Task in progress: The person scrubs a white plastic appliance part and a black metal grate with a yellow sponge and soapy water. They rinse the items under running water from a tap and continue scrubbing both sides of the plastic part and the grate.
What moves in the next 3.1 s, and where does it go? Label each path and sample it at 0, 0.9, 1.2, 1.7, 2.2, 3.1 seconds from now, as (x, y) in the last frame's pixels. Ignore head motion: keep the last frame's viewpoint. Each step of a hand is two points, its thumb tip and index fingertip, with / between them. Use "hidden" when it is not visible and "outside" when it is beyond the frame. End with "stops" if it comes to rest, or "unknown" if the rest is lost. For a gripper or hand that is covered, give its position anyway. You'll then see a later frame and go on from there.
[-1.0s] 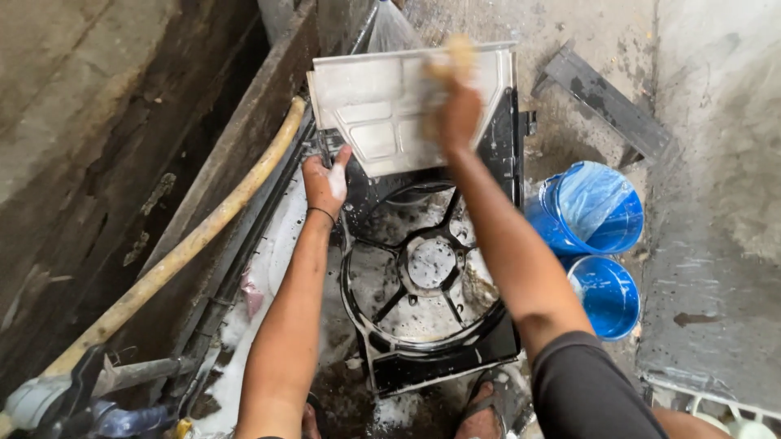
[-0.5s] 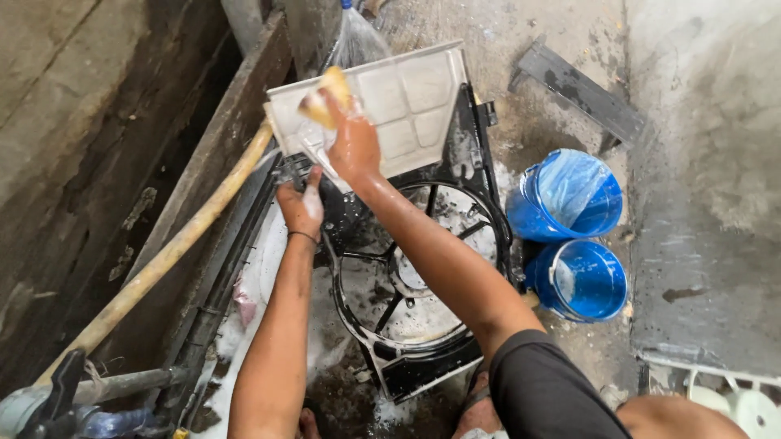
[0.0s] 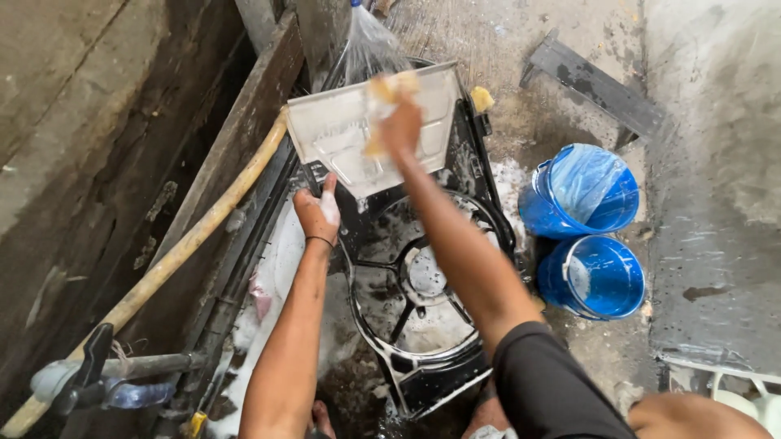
black fan grate with white plastic panel: (405, 232) (407, 228) (411, 227) (413, 221) (417, 227) (441, 234)
yellow sponge: (390, 100) (352, 110) (435, 96) (498, 195) (397, 149) (355, 112)
left hand: (331, 174)/(323, 191) (333, 177)/(323, 199) (330, 178)/(309, 206) (334, 176)/(328, 196) (338, 178)/(337, 195) (365, 174)/(360, 186)
right hand: (397, 108)/(402, 84) (359, 141)/(355, 100) (432, 106)/(425, 93) (490, 209)/(491, 184) (391, 174)/(386, 138) (366, 133)/(358, 101)

